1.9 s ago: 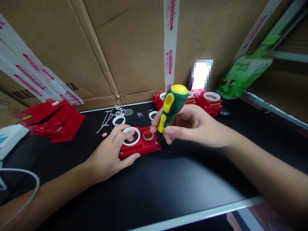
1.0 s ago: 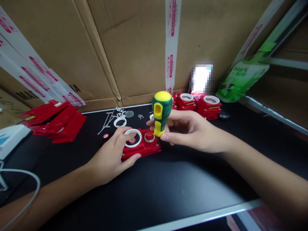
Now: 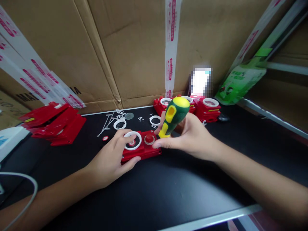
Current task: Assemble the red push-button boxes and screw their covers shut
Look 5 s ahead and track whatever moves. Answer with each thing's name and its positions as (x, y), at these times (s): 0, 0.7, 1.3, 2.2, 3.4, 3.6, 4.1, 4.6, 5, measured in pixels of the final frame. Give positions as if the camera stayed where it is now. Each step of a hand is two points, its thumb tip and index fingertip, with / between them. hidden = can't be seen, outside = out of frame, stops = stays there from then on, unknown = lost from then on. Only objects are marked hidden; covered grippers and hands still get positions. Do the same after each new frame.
green and yellow screwdriver: (171, 121) (163, 126) (165, 123) (165, 119) (167, 119) (168, 117) (166, 117) stops
right hand: (153, 155)/(160, 131) (154, 158)/(161, 134) (161, 150)/(162, 134) (153, 151)/(162, 130) (153, 145)/(156, 128) (156, 140)/(150, 119) (163, 130)/(154, 116) (154, 140)/(156, 119) (163, 139)/(153, 125)

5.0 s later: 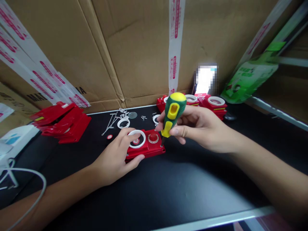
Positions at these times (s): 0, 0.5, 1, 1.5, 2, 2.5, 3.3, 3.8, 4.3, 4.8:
red push-button box with white ring: (145, 144) (145, 144) (145, 144) (145, 144) (145, 144) (145, 145) (146, 150) (152, 158) (153, 161) (152, 155)
green and yellow screwdriver: (171, 118) (170, 118) (172, 118) (175, 124) (174, 121) (171, 121) (172, 116) (159, 107) (154, 117) (163, 123)
left hand: (140, 152)/(141, 137) (139, 152)/(142, 135) (139, 152)/(141, 136) (139, 151)/(142, 136) (140, 151)/(141, 136) (140, 152)/(142, 136) (139, 162)/(143, 148) (144, 177)/(152, 157) (151, 182)/(154, 160) (142, 173)/(150, 151)
right hand: (167, 137)/(157, 123) (156, 145)/(170, 123) (169, 136)/(160, 123) (157, 150)/(171, 126) (170, 143)/(161, 132) (157, 148)/(170, 126) (156, 140)/(177, 120) (167, 111)/(198, 120) (152, 134)/(152, 129) (171, 127)/(174, 132)

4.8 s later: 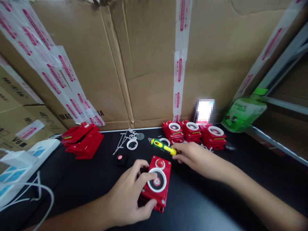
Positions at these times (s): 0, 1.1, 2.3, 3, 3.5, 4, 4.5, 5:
red push-button box with white ring: (157, 180) (153, 175) (153, 175) (154, 191) (143, 196) (136, 174) (130, 166) (132, 168)
green and yellow screwdriver: (168, 150) (180, 160) (173, 161) stops
white string: hidden hidden hidden hidden (132, 133) (132, 133) (145, 142) (149, 161)
white string: hidden hidden hidden hidden (130, 132) (130, 132) (145, 148) (147, 169)
left hand: (148, 198)/(156, 177) (115, 142)/(113, 142) (117, 145)/(118, 143) (136, 187)/(149, 161) (141, 216)/(152, 176) (138, 188)/(138, 163) (135, 169)/(136, 150) (145, 161)/(146, 155)
right hand: (174, 154)/(177, 159) (185, 167)/(194, 171) (183, 170)/(175, 155) (168, 180)/(171, 176) (138, 132)/(136, 131) (131, 130)/(132, 127) (143, 129)/(144, 127) (149, 150)/(152, 145)

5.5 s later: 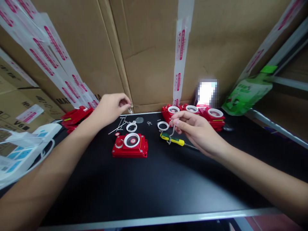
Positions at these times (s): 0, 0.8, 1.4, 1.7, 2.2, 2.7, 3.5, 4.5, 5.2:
white string: (172, 132) (166, 149) (146, 126) (146, 123) (145, 121) (152, 122) (166, 130) (166, 163) (164, 163)
white string: (130, 110) (130, 119) stops
left hand: (130, 106)/(129, 105) (157, 153)/(162, 154) (122, 112)/(118, 116) (119, 111)/(116, 115) (116, 109)/(112, 113) (120, 114)/(117, 119) (140, 140)/(138, 143) (163, 182)/(164, 184) (163, 181)/(165, 183)
right hand: (170, 121)/(172, 120) (170, 147)/(166, 146) (169, 136)/(173, 145) (174, 128)/(170, 130) (177, 126)/(178, 130) (182, 120)/(182, 127) (187, 117)/(187, 124) (151, 123)/(151, 123) (138, 125)/(137, 128)

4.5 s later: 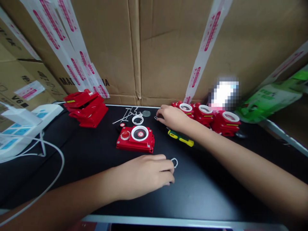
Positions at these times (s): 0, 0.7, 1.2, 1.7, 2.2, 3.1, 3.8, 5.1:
white string: (174, 163) (173, 163) (176, 168) (171, 159) (168, 162) (165, 164) stops
small silver screw: hidden hidden hidden (168, 124) (180, 157) (178, 154) (177, 157) (178, 158)
left hand: (169, 182)/(170, 184) (170, 182)/(172, 184) (171, 175)/(171, 181) (169, 160)/(170, 158) (167, 160)/(167, 153) (171, 156)/(167, 162) (168, 154)/(169, 160) (170, 158)/(171, 159)
right hand: (159, 119)/(159, 118) (145, 119)/(143, 122) (142, 121)/(142, 125) (168, 125)/(168, 124) (180, 160)/(173, 146) (178, 160)/(178, 147) (175, 171)/(183, 158) (177, 174)/(187, 162)

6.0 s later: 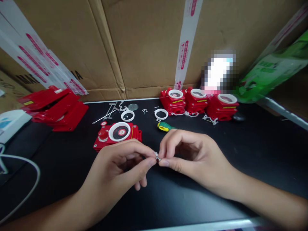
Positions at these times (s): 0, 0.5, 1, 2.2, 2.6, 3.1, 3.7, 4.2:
white string: (155, 156) (155, 159) (156, 166) (158, 173) (136, 179) (136, 181) (149, 186) (149, 187)
small silver screw: (159, 158) (157, 159) (158, 167) (161, 172) hidden hidden hidden hidden
left hand: (156, 160)/(159, 164) (156, 159)/(157, 162) (154, 165)/(157, 167) (155, 171)/(159, 173) (152, 174)/(159, 180) (152, 178)/(156, 184) (152, 177)/(159, 183) (148, 177)/(156, 186)
right hand: (157, 176)/(170, 163) (157, 163)/(152, 158) (160, 165)/(157, 166) (167, 173)/(162, 185) (163, 179)/(161, 186) (160, 181)/(161, 183) (165, 179)/(159, 185) (165, 181)/(159, 185)

